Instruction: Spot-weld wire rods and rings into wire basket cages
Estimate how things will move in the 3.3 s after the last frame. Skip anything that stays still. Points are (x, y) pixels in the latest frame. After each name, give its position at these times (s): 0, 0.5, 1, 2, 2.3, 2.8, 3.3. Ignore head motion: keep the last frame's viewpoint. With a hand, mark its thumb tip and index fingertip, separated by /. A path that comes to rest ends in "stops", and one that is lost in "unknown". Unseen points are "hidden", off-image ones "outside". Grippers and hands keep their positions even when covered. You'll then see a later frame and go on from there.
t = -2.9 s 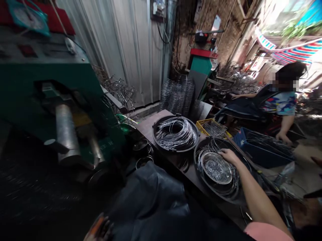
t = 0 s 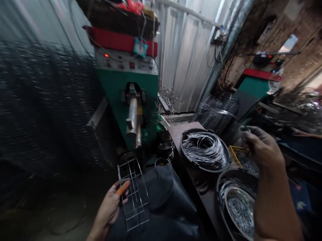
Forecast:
curved wire basket frame: (134, 193) (122, 178) (124, 168) (126, 164) (124, 164) (123, 158) (119, 158)
bent wire rod: (229, 116) (154, 146) (149, 147) (150, 143) (151, 142) stops
left hand: (129, 187)/(128, 180) (121, 167)/(119, 167) (124, 158)/(122, 159) (125, 152)/(123, 154) (125, 150)/(123, 152) (123, 149)/(122, 151) (119, 149)/(117, 151)
right hand: (240, 129)/(236, 127) (168, 147)/(167, 146) (158, 146)/(158, 146) (158, 142)/(157, 143) (157, 142)/(157, 142) (169, 148)/(168, 144) (165, 150)/(164, 149)

